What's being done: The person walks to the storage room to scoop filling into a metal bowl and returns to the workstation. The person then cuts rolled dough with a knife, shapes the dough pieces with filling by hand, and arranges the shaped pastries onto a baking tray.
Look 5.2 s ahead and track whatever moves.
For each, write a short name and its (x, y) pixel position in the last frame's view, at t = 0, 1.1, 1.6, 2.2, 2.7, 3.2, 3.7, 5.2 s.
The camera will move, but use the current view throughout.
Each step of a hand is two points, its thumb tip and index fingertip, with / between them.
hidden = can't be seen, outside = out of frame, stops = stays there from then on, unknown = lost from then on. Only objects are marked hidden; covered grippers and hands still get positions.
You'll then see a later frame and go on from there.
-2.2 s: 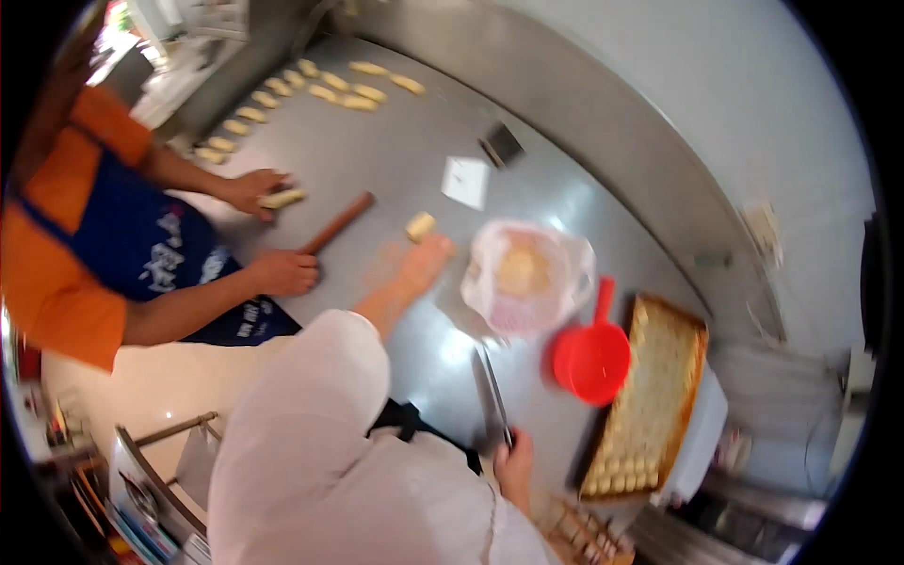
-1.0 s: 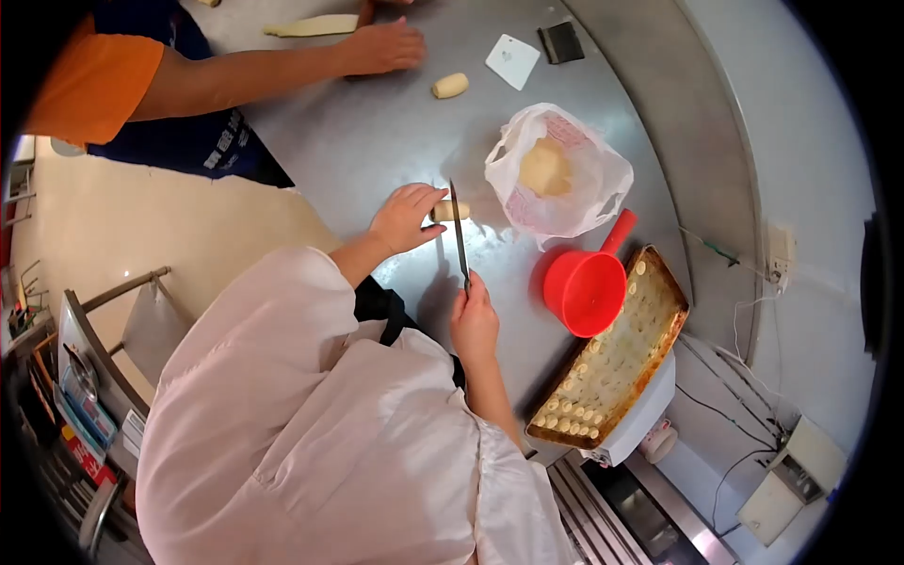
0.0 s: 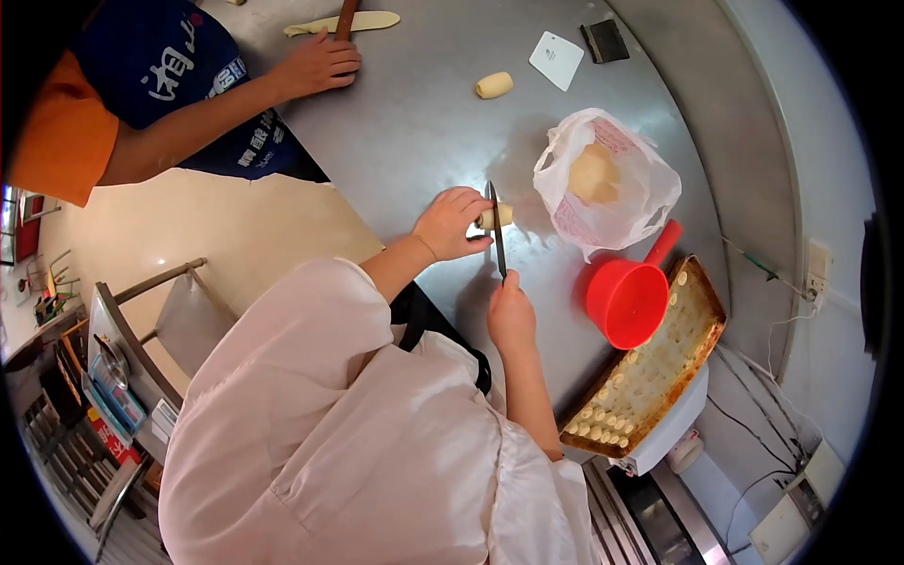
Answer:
kitchen knife: (499, 237) (522, 289) (538, 303) (505, 284) (507, 284) (503, 277) (557, 292) (543, 316)
rolled dough piece: (494, 86) (507, 83) (517, 238) (522, 276) (526, 277) (522, 277) (521, 276) (538, 276)
left hand: (487, 235)/(492, 207) (507, 94)/(507, 73) (525, 253)/(524, 234) (511, 295)/(521, 266) (515, 287)/(524, 270) (512, 287)/(518, 270) (512, 294)/(519, 266) (548, 288)/(544, 271)
right hand: (497, 287)/(507, 277) (510, 332)/(523, 321) (534, 357)/(548, 346) (518, 351)/(528, 338) (514, 344)/(522, 340) (511, 338)/(518, 329) (551, 347)/(575, 335) (642, 327)/(659, 319)

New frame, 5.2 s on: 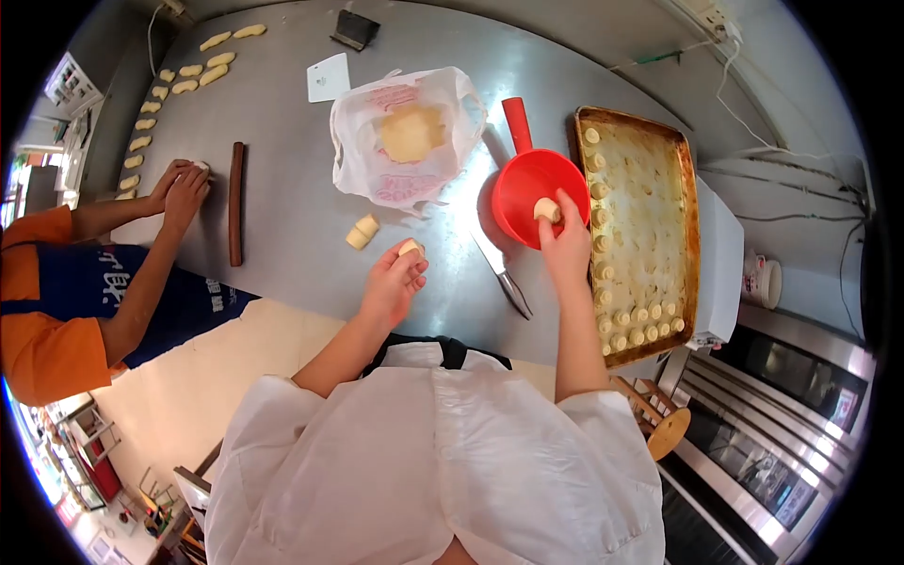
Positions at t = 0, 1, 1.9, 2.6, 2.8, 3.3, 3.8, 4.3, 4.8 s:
rolled dough piece: (411, 250) (435, 283) (383, 252) (377, 215) (375, 205) (371, 178) (565, 336) (680, 365) (720, 308)
cut dough half: (547, 210) (552, 208) (434, 251) (453, 224) (458, 217) (471, 201) (603, 336) (687, 312) (685, 304)
left hand: (415, 254)/(413, 243) (428, 259)/(446, 253) (399, 237)/(420, 233) (393, 131)/(391, 129) (395, 131)/(394, 128) (378, 190)/(399, 178) (523, 307)/(529, 293) (637, 346)/(634, 334) (684, 296)/(687, 284)
right hand: (548, 214)/(560, 193) (552, 217)/(560, 199) (431, 261)/(433, 240) (417, 124)/(416, 126) (422, 129)/(425, 132) (484, 198)/(467, 188) (614, 346)/(611, 335) (692, 318)/(703, 313) (689, 312)/(703, 307)

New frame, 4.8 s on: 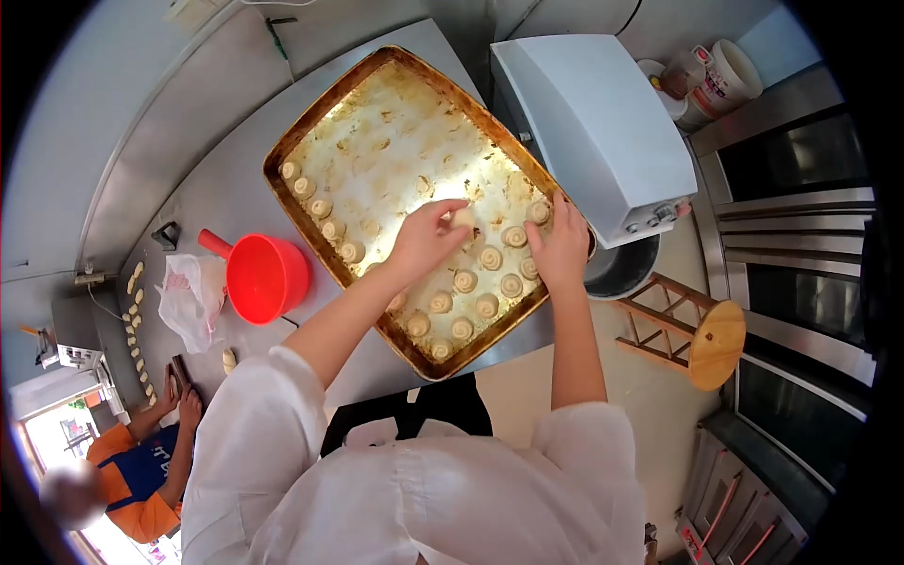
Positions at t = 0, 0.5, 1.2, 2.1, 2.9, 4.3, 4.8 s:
rolled dough piece: (229, 360) (229, 360) (229, 360) (231, 364) (249, 376) (234, 361) (235, 366)
rolled dough piece: (462, 219) (511, 169) hidden hidden (508, 188) stops
cut dough half: (538, 212) (522, 202) stops
cut dough half: hidden hidden hidden hidden hidden (214, 319) (206, 383)
left hand: (464, 229)/(465, 206) (515, 200)/(524, 174) (298, 395)/(284, 376) (229, 378)/(217, 372) (238, 393)/(233, 374) (213, 372)/(224, 358) (214, 372)/(220, 365)
right hand: (534, 224)/(554, 198) (570, 314)/(585, 298) (342, 325)/(333, 313) (228, 366)/(217, 360) (245, 387)/(241, 367) (214, 325)/(211, 309) (210, 387)/(200, 376)

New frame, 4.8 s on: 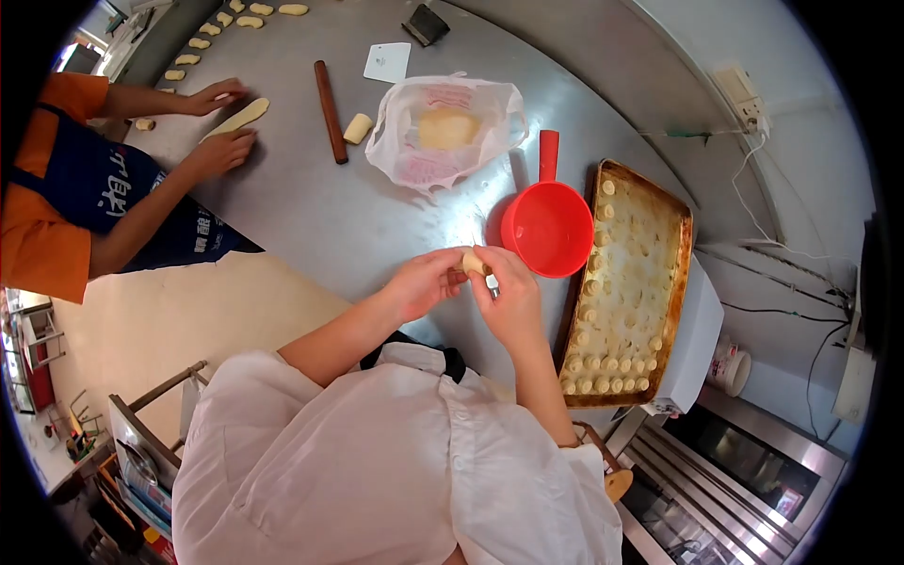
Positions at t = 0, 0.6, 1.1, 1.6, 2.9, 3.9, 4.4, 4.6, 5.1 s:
kitchen knife: (490, 279) (490, 279) (490, 279) (490, 279) (490, 279) (490, 279) (479, 262) (437, 260) (397, 247)
rolled dough piece: (469, 263) (438, 112) (445, 105) (491, 240) (630, 341) hidden hidden hidden hidden
cut dough half: (480, 267) (460, 106) (466, 112) (533, 266) (621, 344) hidden hidden hidden hidden
rolled dough piece: hidden hidden hidden (237, 125) hidden (309, 171) (306, 166) (340, 204) (316, 206)
left hand: (455, 247)/(470, 250) (443, 131)/(442, 116) (444, 130)/(447, 113) (469, 230)/(482, 236) (597, 347)/(614, 339) (323, 190)/(308, 163) (334, 187)/(333, 176) (376, 229)/(378, 204) (368, 234)/(365, 213)
right hand: (476, 274)/(479, 251) (463, 108)/(461, 97) (467, 116)/(469, 107) (546, 273)/(532, 259) (615, 348)/(629, 339) (490, 320)/(495, 308) (451, 307)/(457, 293) (419, 314)/(426, 302) (385, 290)/(394, 275)

